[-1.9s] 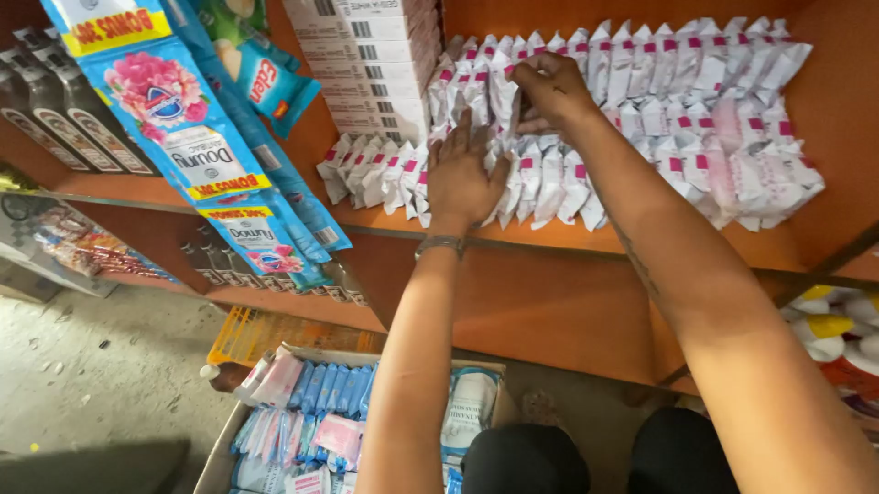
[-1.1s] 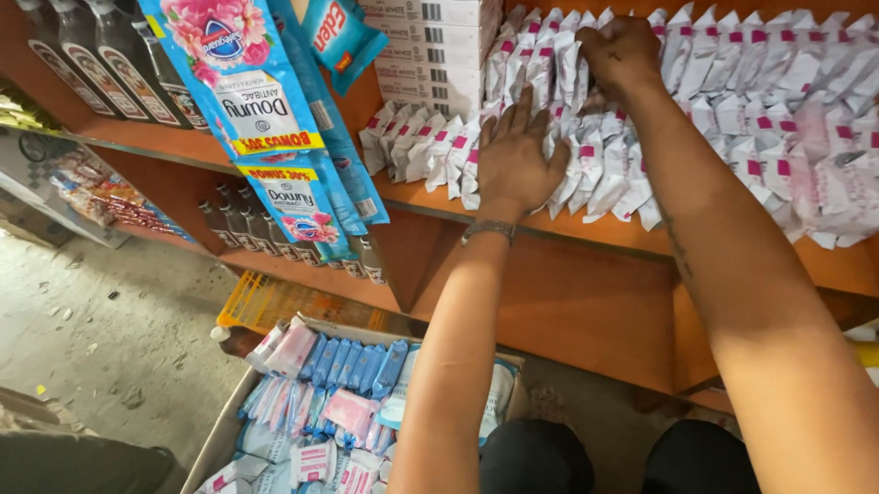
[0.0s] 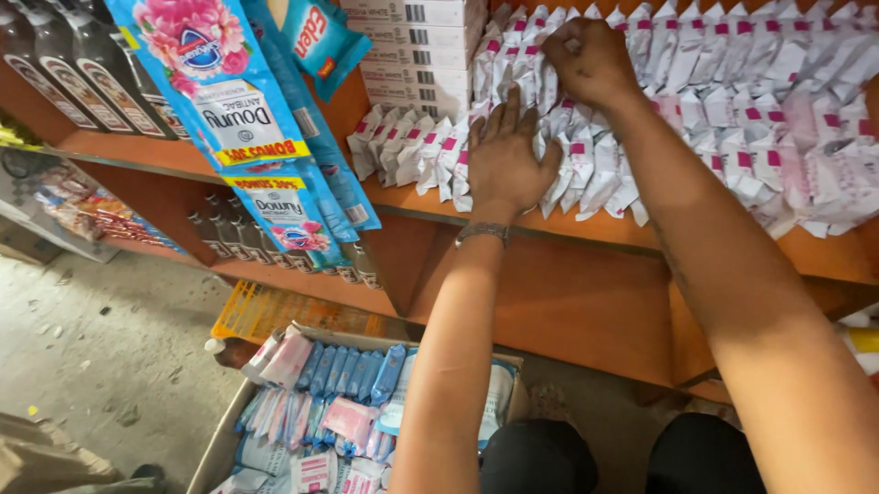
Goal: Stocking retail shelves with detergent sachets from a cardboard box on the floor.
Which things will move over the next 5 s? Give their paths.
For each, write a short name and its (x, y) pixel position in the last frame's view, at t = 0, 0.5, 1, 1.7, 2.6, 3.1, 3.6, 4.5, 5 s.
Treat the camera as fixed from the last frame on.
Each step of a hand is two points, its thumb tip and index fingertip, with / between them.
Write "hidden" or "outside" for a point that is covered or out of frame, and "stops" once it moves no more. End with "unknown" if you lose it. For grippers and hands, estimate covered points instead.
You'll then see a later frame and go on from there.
white sachet with pink label: hidden hidden hidden outside (473, 434) (544, 360) (566, 336) (609, 300) (612, 71)
left hand: (555, 141)/(530, 104) (554, 143)/(532, 112) (547, 147)/(531, 105) outside/(445, 484) (426, 432)/(440, 424) (502, 354)/(516, 362) (517, 354)/(551, 351) (587, 294)/(591, 242) (591, 142)/(575, 85)
right hand: (547, 39)/(564, 40) (556, 98)/(543, 56) (558, 103)/(557, 43) outside/(446, 481) (491, 399)/(493, 403) (573, 322)/(565, 327) (602, 338)/(602, 342) (614, 332)/(627, 274) (638, 45)/(622, 52)

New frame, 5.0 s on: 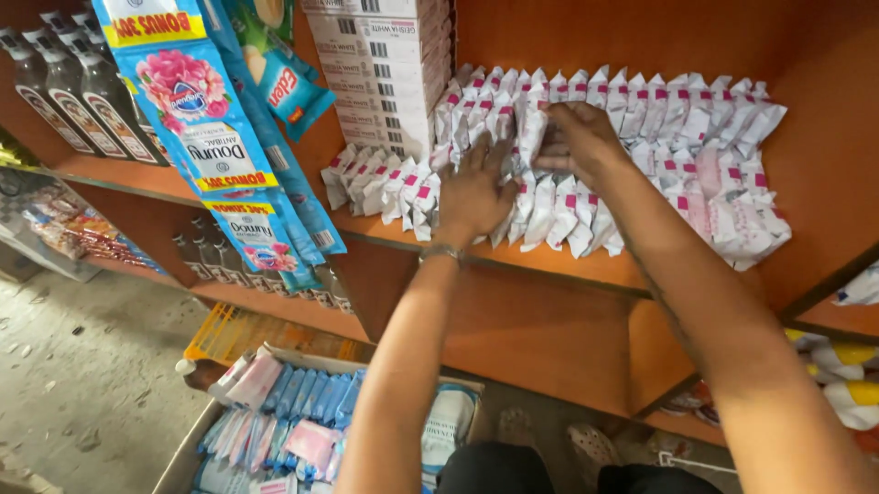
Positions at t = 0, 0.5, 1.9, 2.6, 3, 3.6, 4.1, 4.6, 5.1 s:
white sachet with pink label: hidden hidden hidden outside outside (418, 464) (424, 462) (443, 406) (442, 381)
left hand: (517, 181)/(504, 136) (515, 183)/(498, 139) (485, 305)/(483, 288) outside outside (383, 451)/(409, 462) (379, 460)/(413, 457) (395, 440)/(416, 450) (427, 385)/(442, 363)
right hand: (548, 107)/(540, 112) (526, 103)/(537, 116) (496, 289)/(488, 276) (424, 488)/(416, 479) (425, 490)/(419, 478) (429, 451)/(436, 464) (447, 419)/(442, 443) (476, 388)/(468, 395) (464, 421)/(469, 413)

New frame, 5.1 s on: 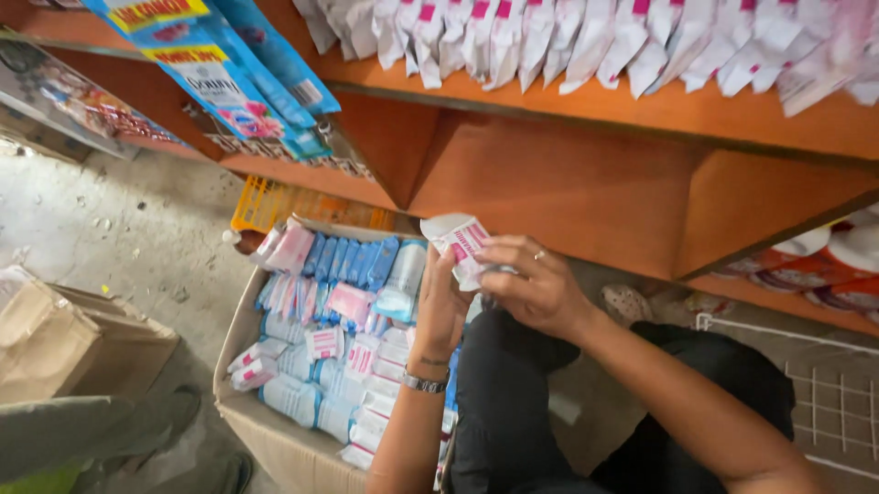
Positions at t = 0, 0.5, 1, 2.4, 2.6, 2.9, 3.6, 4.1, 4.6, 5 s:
white sachet with pink label: (460, 247) (518, 193) (593, 87) outside hidden hidden hidden hidden hidden hidden
bunch of white and magenta sachets: (254, 365) (254, 365) (254, 365) (254, 365) (254, 365) (254, 365) (254, 365) (254, 365) (261, 354) (303, 353)
left hand: (444, 253)/(461, 228) (505, 209)/(509, 162) (576, 83)/(588, 26) outside (489, 108)/(484, 73) (339, 272)/(314, 235) (393, 431)/(367, 397) (392, 410)/(373, 406) (282, 359)/(264, 329) (304, 367)/(305, 348)
right hand: (485, 286)/(489, 279) (531, 239)/(551, 186) (589, 126)/(624, 64) outside (497, 97)/(505, 93) (397, 215)/(394, 211) (392, 354)/(390, 346) (394, 366)/(388, 330) (397, 359)/(389, 328) (396, 345)/(392, 335)

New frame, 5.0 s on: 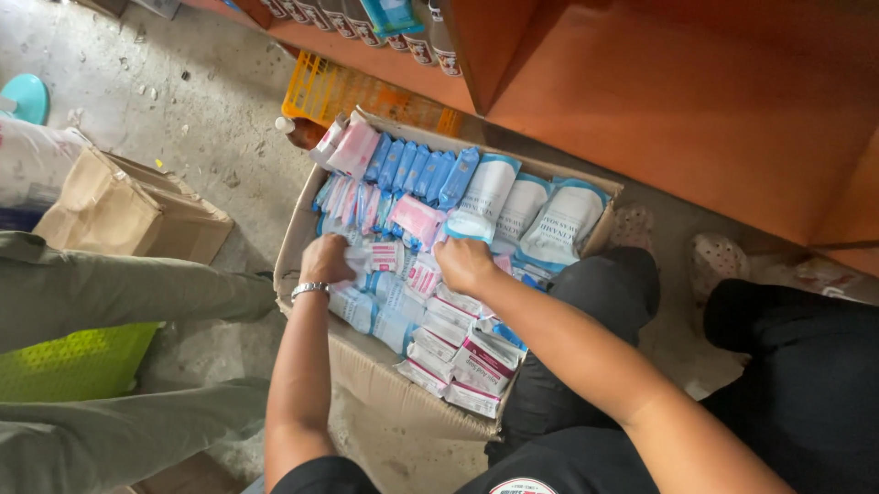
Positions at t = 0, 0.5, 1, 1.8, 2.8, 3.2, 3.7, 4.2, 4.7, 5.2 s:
bunch of white and magenta sachets: (352, 261) (396, 255) (406, 294) (394, 323) (430, 66) (480, 33) outside outside hidden hidden
bunch of pale pink and white sachets: (347, 147) (347, 147) (347, 147) (347, 147) (352, 143) (343, 121) outside outside outside outside
left hand: (350, 274)/(351, 255) (403, 280)/(378, 227) (400, 297)/(378, 283) (380, 254)/(393, 237) (359, 157)/(323, 135) (359, 133)/(325, 109) (500, 21)/outside outside outside outside
right hand: (452, 265)/(448, 253) (427, 279)/(425, 275) (415, 284)/(412, 266) (422, 211)/(408, 195) (471, 107)/(456, 100) (461, 120)/(442, 105) (560, 71)/outside outside outside unknown

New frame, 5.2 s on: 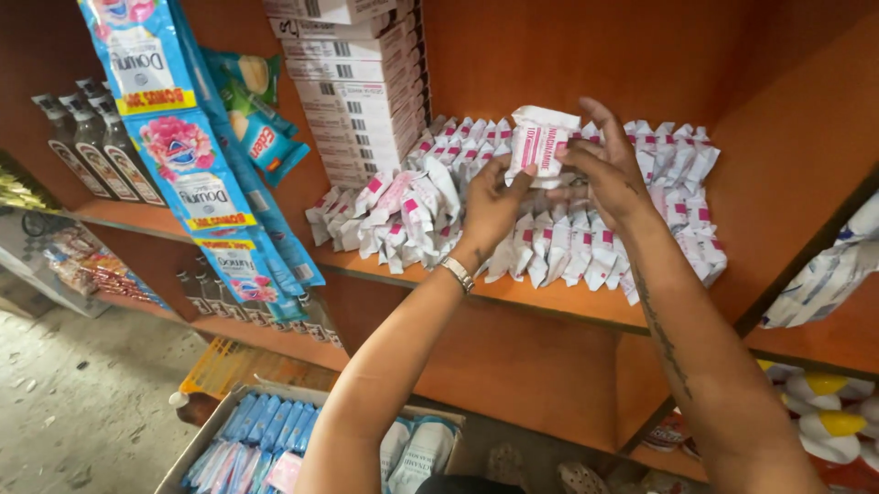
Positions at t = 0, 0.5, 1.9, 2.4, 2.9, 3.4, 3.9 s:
white sachet with pink label: (541, 147) (546, 161) (520, 167) (517, 165) (529, 163) hidden hidden
white sachet with pink label: hidden hidden (438, 182) (438, 182) (438, 182) (438, 182) (450, 168)
left hand: (535, 172)/(528, 159) (524, 187)/(522, 153) (499, 200)/(496, 171) (502, 199)/(499, 167) (524, 193)/(520, 149) (523, 194)/(516, 164) (511, 198)/(509, 165)
right hand: (563, 149)/(578, 109) (546, 153)/(547, 130) (517, 176)/(520, 146) (514, 181)/(521, 154) (538, 174)/(537, 148) (456, 197)/(447, 146) (455, 186)/(460, 137)

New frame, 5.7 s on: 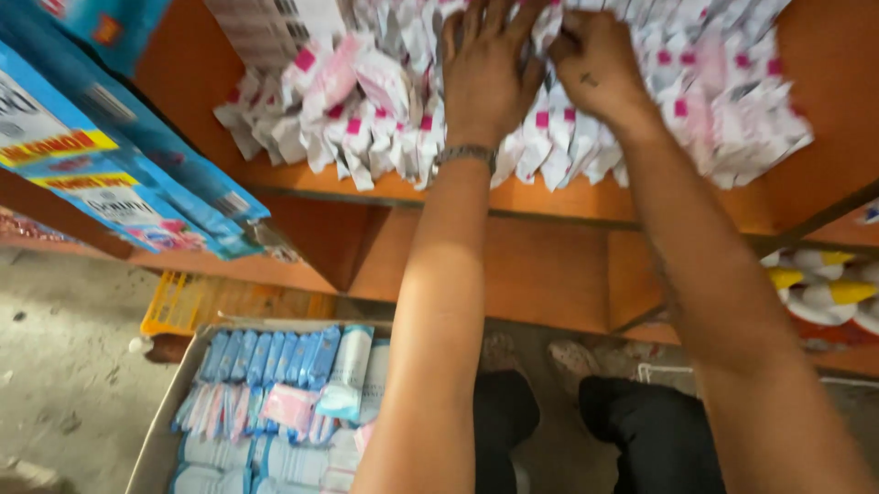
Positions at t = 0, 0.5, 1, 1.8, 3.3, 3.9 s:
white sachet with pink label: hidden hidden hidden (557, 189) (581, 29) hidden
right hand: (563, 44)/(563, 45) (489, 270)/(484, 274) (413, 304)/(416, 293) (584, 235)/(568, 186) (584, 34)/outside (383, 103)/(382, 34)

